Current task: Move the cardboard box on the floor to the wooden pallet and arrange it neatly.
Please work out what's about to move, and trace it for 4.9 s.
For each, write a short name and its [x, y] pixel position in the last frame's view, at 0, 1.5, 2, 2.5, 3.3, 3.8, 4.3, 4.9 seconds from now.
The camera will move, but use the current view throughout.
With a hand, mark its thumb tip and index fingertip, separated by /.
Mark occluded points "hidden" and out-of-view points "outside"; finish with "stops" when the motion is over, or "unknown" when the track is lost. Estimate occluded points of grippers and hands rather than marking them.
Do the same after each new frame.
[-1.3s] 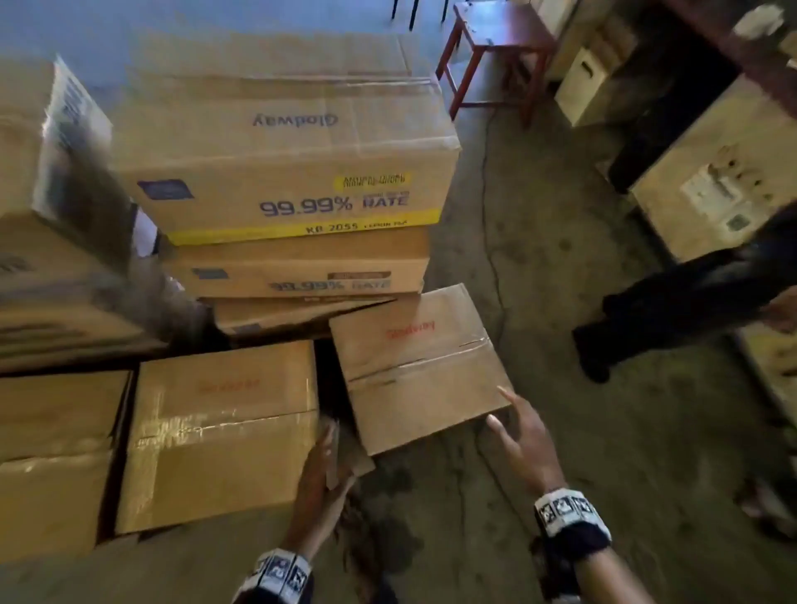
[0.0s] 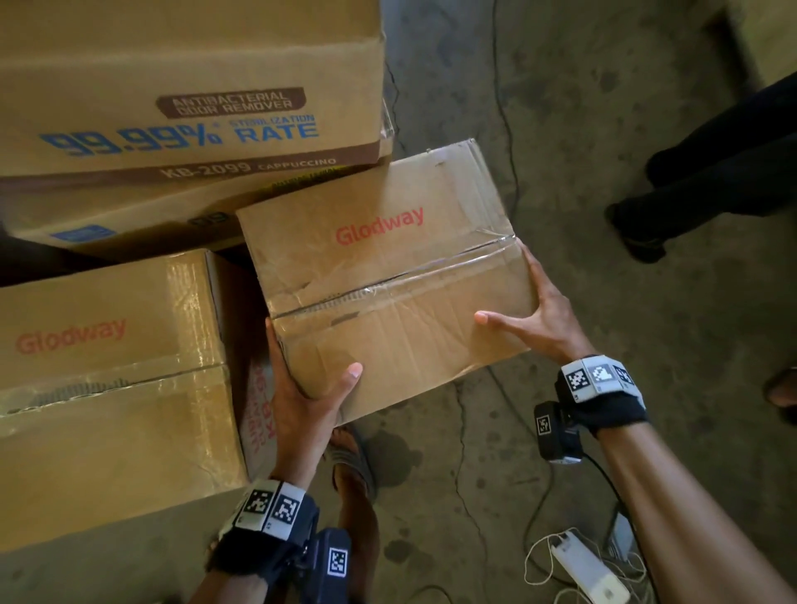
small Glodway cardboard box: [384, 280] hidden hidden hidden hidden outside outside outside

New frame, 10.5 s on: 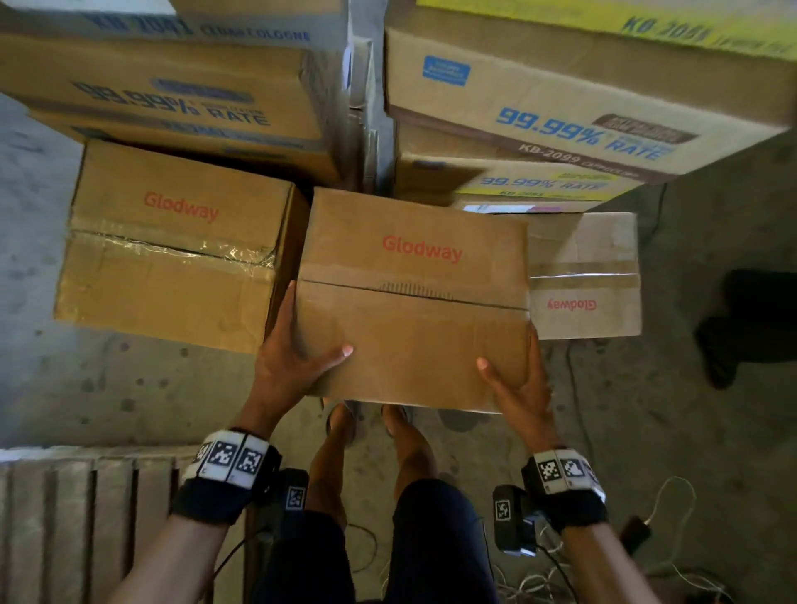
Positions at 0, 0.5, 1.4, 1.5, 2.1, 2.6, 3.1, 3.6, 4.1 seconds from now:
small Glodway cardboard box: [413, 299] [361, 359] outside outside outside outside outside outside outside
left hand: [349, 348]/[289, 281] [235, 539]/[137, 400] unknown
right hand: [480, 361]/[536, 321] [516, 472]/[598, 362] outside outside outside outside outside outside outside

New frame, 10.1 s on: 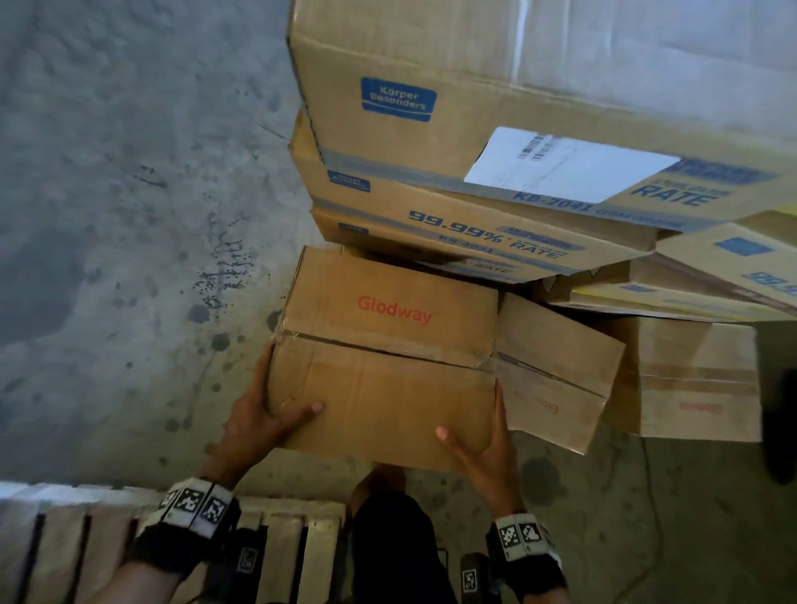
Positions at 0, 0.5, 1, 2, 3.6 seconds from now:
small Glodway cardboard box: [386, 355] [169, 461] outside outside outside
left hand: [322, 403]/[271, 336] outside unknown
right hand: [438, 431]/[498, 380] [286, 518]/[319, 374] outside outside outside

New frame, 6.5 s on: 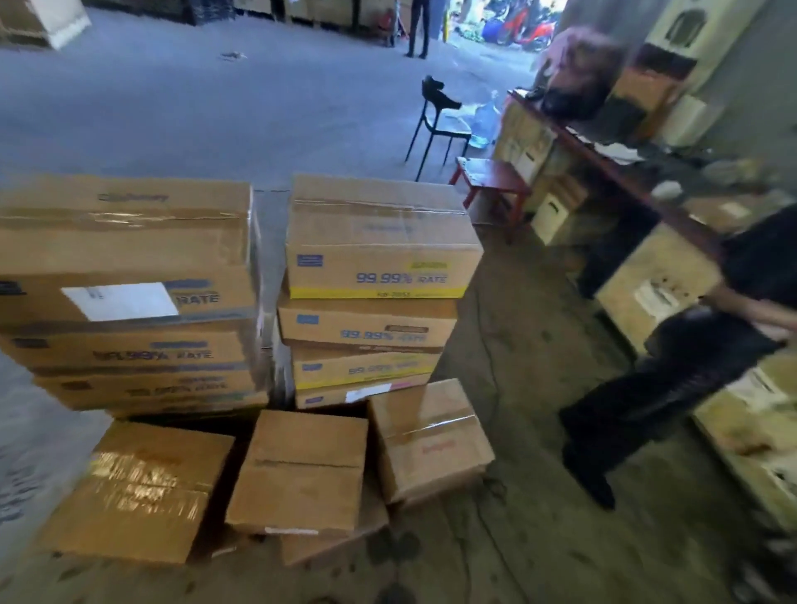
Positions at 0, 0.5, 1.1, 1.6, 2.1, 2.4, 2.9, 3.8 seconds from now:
small Glodway cardboard box with brown tape: [430, 433] [430, 433] [430, 433] [430, 433] [427, 429] [433, 432] [458, 446] [307, 491]

